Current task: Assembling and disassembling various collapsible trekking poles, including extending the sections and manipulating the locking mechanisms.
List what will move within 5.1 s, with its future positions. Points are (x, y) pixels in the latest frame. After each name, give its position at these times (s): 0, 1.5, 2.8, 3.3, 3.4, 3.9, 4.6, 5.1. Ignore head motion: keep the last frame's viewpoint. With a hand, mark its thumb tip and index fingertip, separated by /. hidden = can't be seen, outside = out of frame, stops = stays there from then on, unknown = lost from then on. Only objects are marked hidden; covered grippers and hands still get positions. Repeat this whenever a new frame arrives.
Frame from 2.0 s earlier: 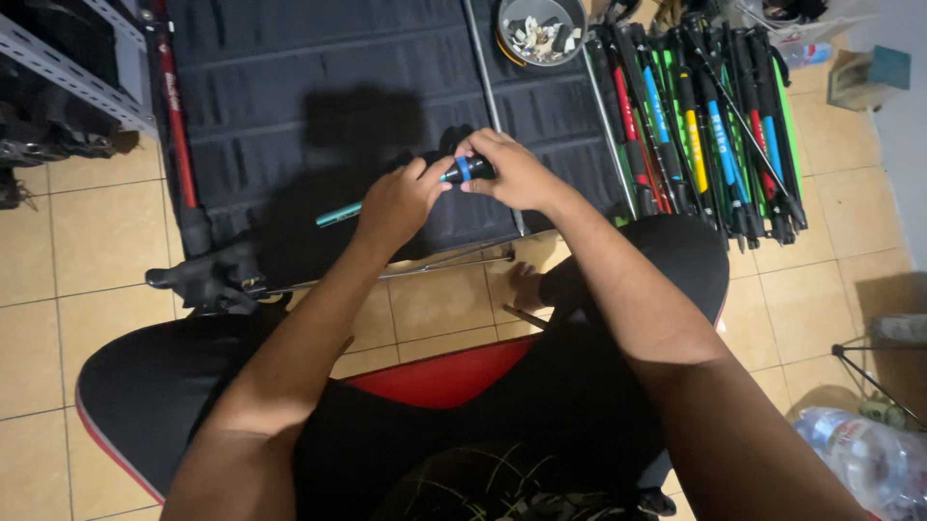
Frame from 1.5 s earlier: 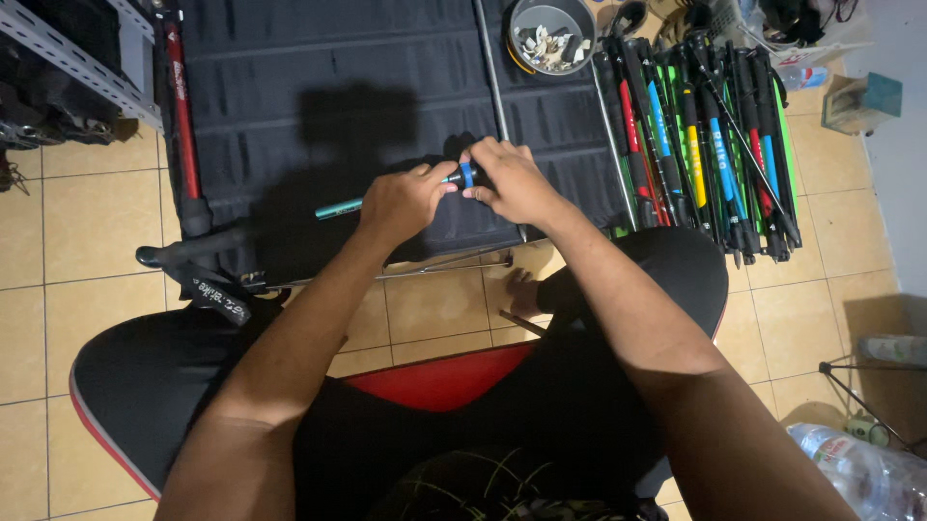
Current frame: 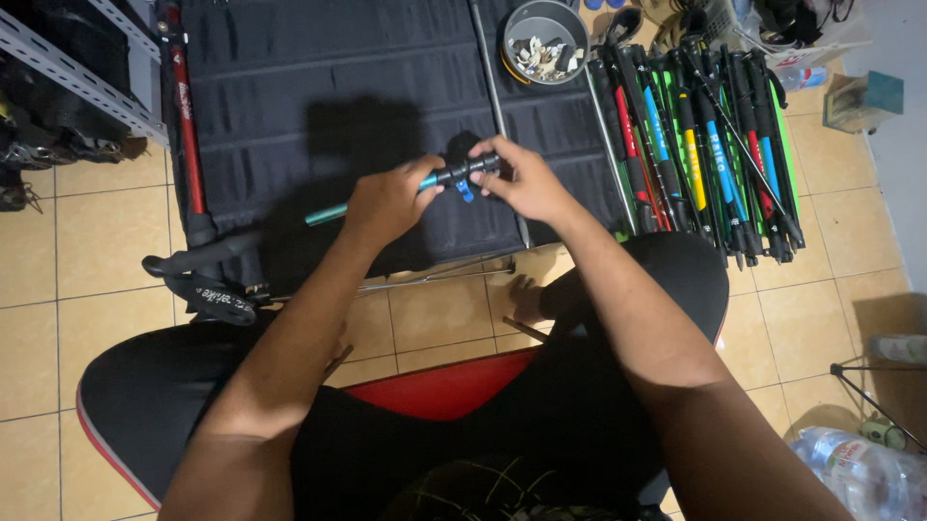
left hand: (436, 190)/(445, 165) (430, 171)/(442, 148) stops
right hand: (472, 179)/(472, 153) (462, 171)/(454, 171) (458, 174)/(458, 170) (463, 163)/(458, 170) (462, 167)/(457, 170) (458, 173)/(458, 172) (462, 168)/(458, 170) (458, 175)/(457, 168)

